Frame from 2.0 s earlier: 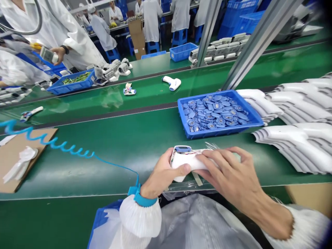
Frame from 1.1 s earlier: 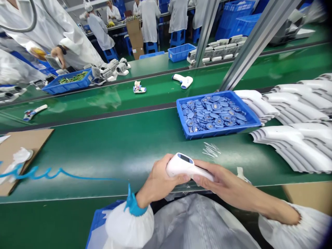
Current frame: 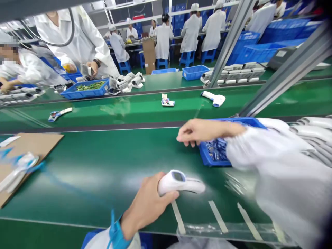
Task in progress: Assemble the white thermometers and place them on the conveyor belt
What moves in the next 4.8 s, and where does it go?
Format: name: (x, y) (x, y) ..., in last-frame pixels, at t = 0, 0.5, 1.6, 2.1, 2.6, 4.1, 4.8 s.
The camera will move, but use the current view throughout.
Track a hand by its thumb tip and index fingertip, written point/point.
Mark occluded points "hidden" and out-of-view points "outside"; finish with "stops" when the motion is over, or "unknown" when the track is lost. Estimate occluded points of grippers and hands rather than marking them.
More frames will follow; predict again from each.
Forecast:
white thermometer with blue display: (179, 183) (158, 176) (206, 204) (229, 202) (255, 224) (259, 208) (237, 214)
white thermometer body with electronics: (167, 101) (165, 101) (144, 150) stops
small blue battery cap: hidden hidden hidden hidden (222, 165) hidden (240, 222)
left hand: (177, 191)/(172, 185) (159, 192)/(155, 185) (190, 178)/(183, 182) (208, 185)/(197, 184) (222, 174)/(220, 185) (223, 196)/(219, 189) (187, 176)/(193, 193)
right hand: (175, 137)/(182, 143) (163, 111)/(165, 107) (225, 140)/(222, 138) (236, 149)/(229, 146) (227, 170)/(220, 164) (237, 194)/(227, 186) (221, 196)/(218, 213)

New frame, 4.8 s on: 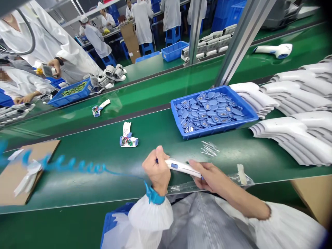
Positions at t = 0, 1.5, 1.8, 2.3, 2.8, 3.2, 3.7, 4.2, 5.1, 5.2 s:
white thermometer with blue display: (177, 166) (198, 83) stops
white thermometer body with electronics: (100, 108) hidden (127, 95) (176, 177) (170, 167) (181, 162) (200, 151) (180, 159) hidden hidden
white plastic half shell: (274, 125) (274, 125) (274, 125) (274, 125) (274, 125) (274, 125) (274, 125) (239, 145) hidden hidden
right hand: (189, 161)/(190, 175) (211, 152)/(207, 147) (201, 130)/(184, 138) (195, 173)/(188, 168) (199, 149)/(200, 153) (189, 152)/(191, 161) (242, 143)/(245, 141) (237, 160)/(238, 148) (168, 149)/(181, 165) (171, 148)/(183, 165)

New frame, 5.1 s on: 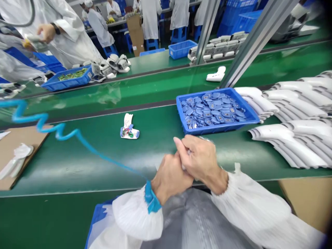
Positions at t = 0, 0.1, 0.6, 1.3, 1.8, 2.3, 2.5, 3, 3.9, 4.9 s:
white thermometer body with electronics: hidden hidden hidden (169, 157) (150, 145) (177, 137) (177, 138) (178, 141) (177, 160) (194, 72)
white plastic half shell: hidden hidden hidden (169, 159) (149, 147) (176, 141) (176, 142) (177, 145) (173, 163) hidden
small blue battery cap: hidden hidden hidden hidden hidden (188, 132) (187, 134) (190, 137) (193, 169) hidden
left hand: (190, 169)/(191, 166) (189, 169)/(191, 164) (193, 171)/(189, 164) (169, 162)/(165, 156) (154, 142)/(152, 141) (179, 145)/(179, 138) (179, 145)/(179, 136) (180, 144)/(179, 140) (158, 140)/(161, 154) unknown
right hand: (175, 140)/(186, 157) (178, 139)/(188, 157) (184, 142)/(193, 162) (190, 116)/(189, 120) (189, 110)/(190, 111) (189, 128)/(183, 127) (188, 130)/(182, 129) (185, 138)/(178, 133) (179, 162)/(179, 170) (198, 154)/(194, 147)

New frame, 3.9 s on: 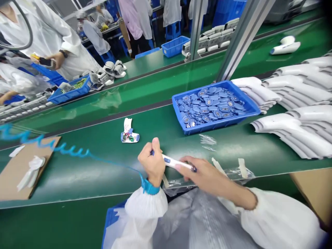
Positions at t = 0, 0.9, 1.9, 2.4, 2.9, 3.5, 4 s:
white thermometer body with electronics: (129, 133) (129, 133) (193, 154) (203, 162) (187, 152) (173, 151) (193, 151)
white thermometer body with electronics: (174, 163) (208, 75) stops
right hand: (179, 163)/(181, 171) (195, 155)/(192, 147) (196, 161)/(189, 161) (213, 157)/(212, 162) (197, 147)/(194, 150) (242, 140)/(244, 137) unknown

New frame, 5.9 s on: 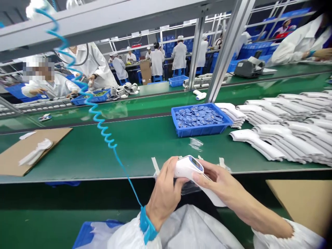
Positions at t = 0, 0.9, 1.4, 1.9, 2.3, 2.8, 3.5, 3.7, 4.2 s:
white thermometer body with electronics: (193, 169) (178, 151) (177, 148) (179, 146) (159, 140) (160, 135) (174, 128) (177, 136) (171, 141)
white plastic half shell: (192, 174) (176, 151) (171, 142) (175, 139) (160, 136) (158, 127) (173, 119) (175, 127) (171, 134)
small blue battery cap: hidden hidden hidden hidden hidden (185, 119) (189, 132) (190, 136) hidden
left hand: (184, 177)/(181, 160) (182, 157)/(183, 152) (186, 153)/(182, 151) (176, 151)/(173, 150) (155, 144)/(156, 141) (162, 126)/(162, 130) (175, 133)/(176, 132) (171, 132)/(171, 136) (167, 129)/(164, 138)
right hand: (191, 177)/(184, 163) (172, 131)/(180, 146) (175, 124)/(178, 139) (177, 123)/(183, 134) (188, 120)/(187, 119) (184, 116)/(183, 118) (179, 128)/(175, 127) (182, 137)/(180, 136) (175, 141)/(174, 143)

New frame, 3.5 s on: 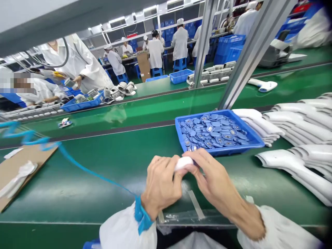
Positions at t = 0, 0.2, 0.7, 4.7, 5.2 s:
white thermometer body with electronics: (183, 164) (187, 176) (178, 178) hidden (202, 98)
white plastic half shell: (183, 165) (187, 179) (178, 180) hidden hidden
small blue battery cap: (206, 172) (208, 179) hidden hidden hidden
left hand: (184, 172)/(185, 168) (178, 168)/(178, 173) (171, 158)/(169, 171) unknown
right hand: (191, 168)/(185, 165) (195, 179)/(192, 175) (184, 182)/(183, 179) unknown

